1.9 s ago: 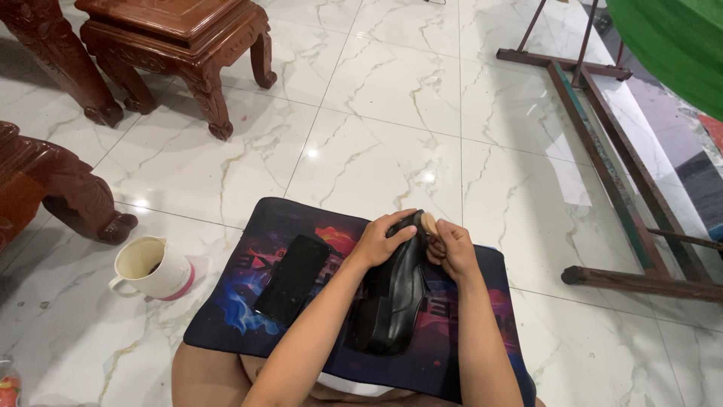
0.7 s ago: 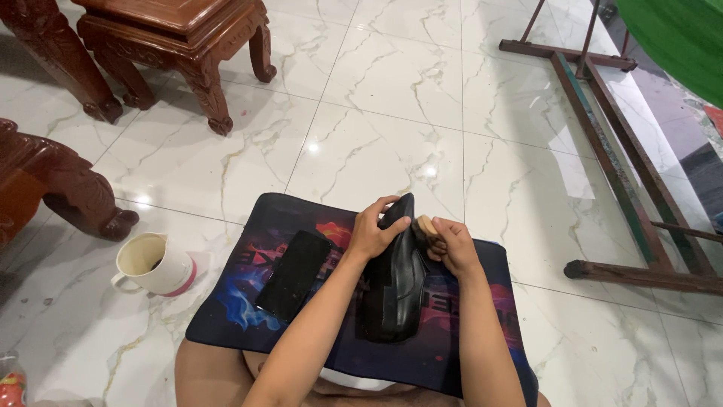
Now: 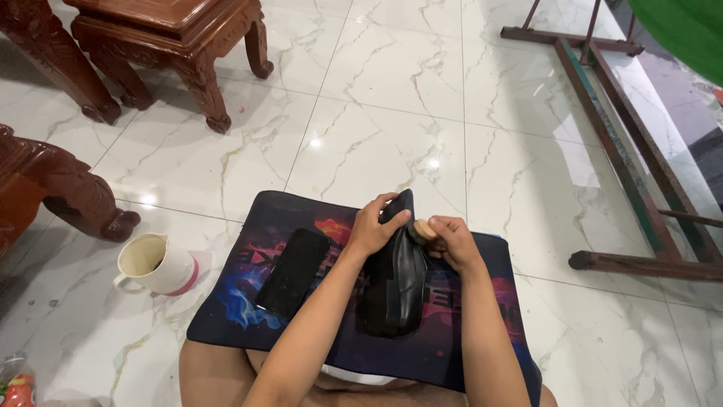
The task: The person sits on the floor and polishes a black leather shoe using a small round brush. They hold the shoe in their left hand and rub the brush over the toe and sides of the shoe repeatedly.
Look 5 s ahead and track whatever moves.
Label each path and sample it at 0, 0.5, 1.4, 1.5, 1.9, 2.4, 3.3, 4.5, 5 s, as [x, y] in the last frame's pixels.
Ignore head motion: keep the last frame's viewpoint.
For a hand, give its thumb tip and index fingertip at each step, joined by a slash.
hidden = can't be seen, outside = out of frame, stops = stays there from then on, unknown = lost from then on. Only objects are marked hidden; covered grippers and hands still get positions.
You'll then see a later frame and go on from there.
small round wooden brush: [424, 231] [421, 234] [421, 233] [421, 233] [423, 231] [421, 240] [425, 230] [432, 212] [428, 217]
left hand: [410, 213]/[397, 197] [409, 213]/[396, 198] [410, 210]/[397, 195] [409, 210]/[396, 195] [410, 212]/[396, 197] [410, 211]/[396, 195] [415, 217]/[413, 197] [413, 224]/[419, 205] [412, 223]/[418, 201]
right hand: [431, 218]/[434, 236] [426, 221]/[430, 237] [427, 222]/[430, 232] [427, 223]/[430, 232] [430, 221]/[433, 230] [426, 229]/[432, 235] [433, 219]/[436, 223] [447, 204]/[445, 223] [438, 207]/[435, 225]

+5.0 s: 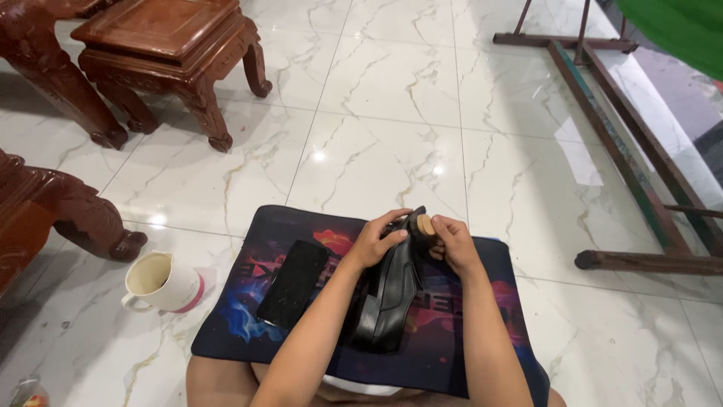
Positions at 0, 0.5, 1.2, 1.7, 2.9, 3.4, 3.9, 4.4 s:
black leather shoe: [392, 283] [381, 278] [381, 273] [379, 270] [380, 275] stops
small round wooden brush: [425, 226] [425, 217] [416, 227] [410, 238] [413, 227] [410, 244] [415, 235] [414, 241]
left hand: [408, 233]/[413, 211] [392, 233]/[409, 213] [385, 232]/[403, 207] [390, 228]/[406, 202] [395, 233]/[405, 212] [391, 238]/[402, 215] stops
right hand: [433, 215]/[432, 234] [437, 211]/[433, 230] [426, 219]/[427, 239] [419, 225]/[423, 244] [426, 221]/[428, 236] [413, 232]/[418, 243] [425, 223]/[427, 233] [419, 228]/[426, 222]

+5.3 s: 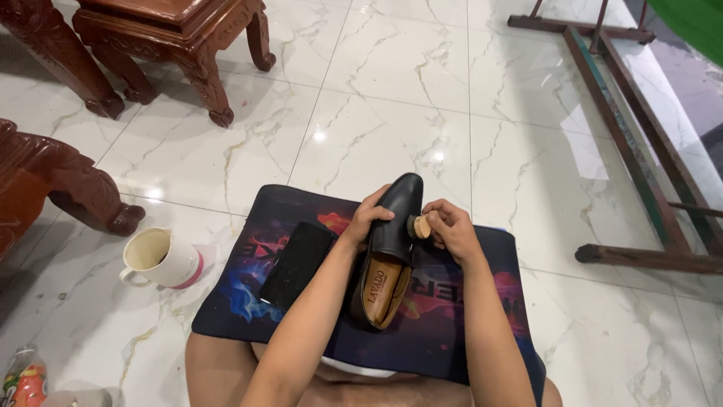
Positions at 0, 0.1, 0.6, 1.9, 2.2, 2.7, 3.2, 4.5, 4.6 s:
black leather shoe: [386, 253] [385, 253] [386, 253] [398, 270] [400, 270] [401, 268] [398, 266] stops
small round wooden brush: [420, 227] [425, 216] [423, 218] [431, 204] [427, 210] [425, 215] [425, 220] [424, 225] [425, 236]
left hand: [390, 216]/[402, 190] [383, 216]/[396, 189] [389, 218]/[402, 190] [410, 216]/[419, 185] [415, 215]/[417, 184] [416, 211]/[416, 185] [415, 209]/[414, 184] [411, 203]/[406, 179] [411, 203]/[406, 179]
right hand: [429, 209]/[429, 208] [437, 201]/[433, 208] [435, 204]/[432, 213] [446, 193]/[440, 207] [439, 196]/[434, 210] [433, 200]/[431, 216] [431, 205]/[429, 220] [430, 212]/[429, 219] [427, 220]/[427, 225]

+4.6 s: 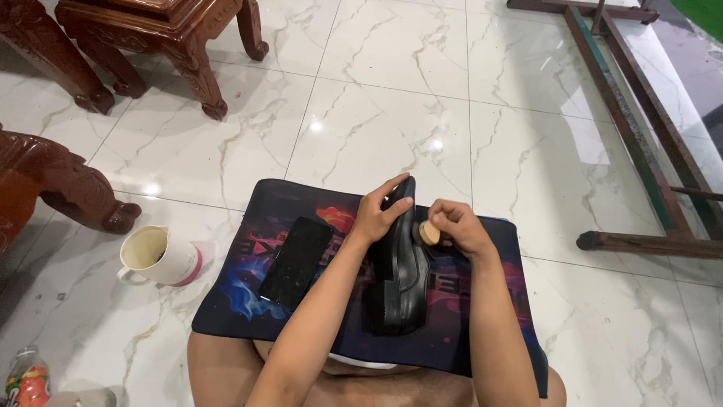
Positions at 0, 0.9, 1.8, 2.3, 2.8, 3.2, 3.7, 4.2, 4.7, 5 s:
small round wooden brush: [428, 233] [429, 238] [421, 225] [417, 234] [422, 216] [421, 215] [433, 197] [433, 202] stops
left hand: [414, 199]/[408, 174] [414, 201]/[409, 176] [398, 200]/[412, 178] [374, 198]/[394, 170] [401, 209]/[413, 197] [406, 208]/[415, 197] [409, 213]/[426, 192] [410, 215]/[426, 190] [414, 220]/[424, 188] [415, 220]/[423, 188]
right hand: [430, 216]/[430, 221] [428, 220]/[428, 224] [428, 210]/[426, 218] [422, 219]/[422, 235] [434, 203]/[437, 217] [430, 202]/[433, 216] [450, 189]/[446, 207] stops

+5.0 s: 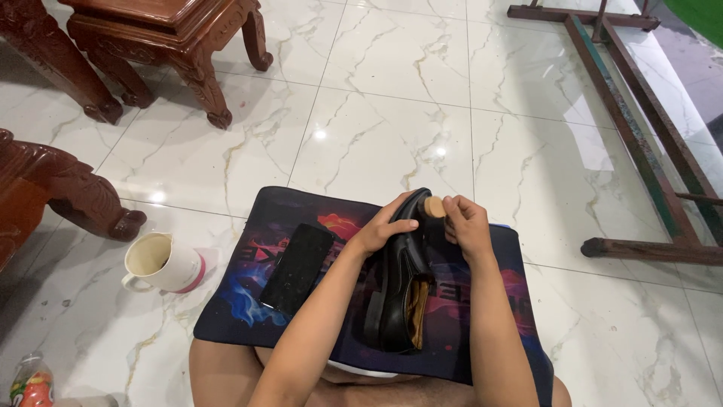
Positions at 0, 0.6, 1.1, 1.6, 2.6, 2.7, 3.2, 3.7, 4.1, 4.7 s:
black leather shoe: [400, 272] [396, 269] [398, 269] [397, 269] [397, 264] [397, 264] [396, 262] [399, 250] [391, 249] [395, 262]
small round wooden brush: [433, 208] [423, 220] [422, 219] [421, 219] [425, 210] [421, 220] [423, 215] [422, 226] [422, 226] [424, 211]
left hand: [416, 224]/[424, 192] [411, 227]/[419, 191] [411, 228]/[418, 193] [408, 228]/[417, 195] [409, 223]/[420, 193] [410, 221]/[419, 190] [407, 221]/[416, 188] [396, 217]/[408, 177] [404, 211]/[407, 173] [412, 225]/[417, 196]
right hand: [447, 196]/[447, 217] [433, 206]/[432, 223] [432, 207]/[435, 232] [432, 208]/[435, 227] [440, 198]/[440, 220] [430, 207]/[433, 227] [438, 203]/[438, 223] [432, 211]/[434, 233] [432, 211]/[433, 228] [438, 198]/[439, 216]

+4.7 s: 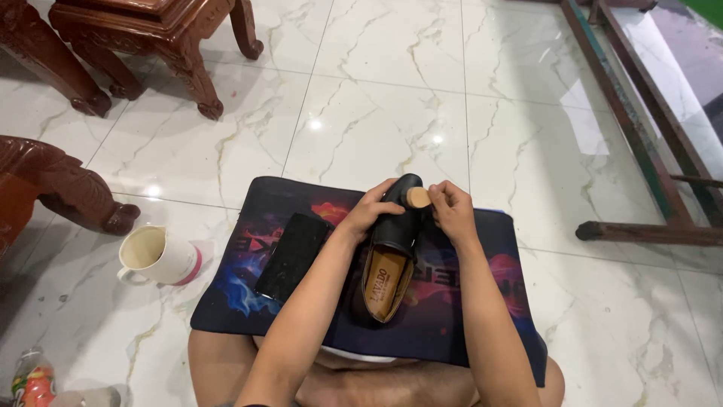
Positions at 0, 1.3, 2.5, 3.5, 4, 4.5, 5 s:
small round wooden brush: [417, 198] [414, 202] [417, 200] [427, 190] [433, 181] [420, 198] [427, 184]
left hand: [404, 212]/[409, 182] [404, 214]/[410, 189] [399, 211]/[403, 186] [385, 203]/[402, 170] [390, 186]/[410, 177] [406, 194]/[409, 180] [406, 194]/[408, 181]
right hand: [430, 184]/[431, 202] [427, 188]/[431, 211] [431, 189]/[437, 210] [442, 177]/[440, 201] [452, 170]/[447, 195] [434, 184]/[433, 207] [446, 175]/[443, 201]

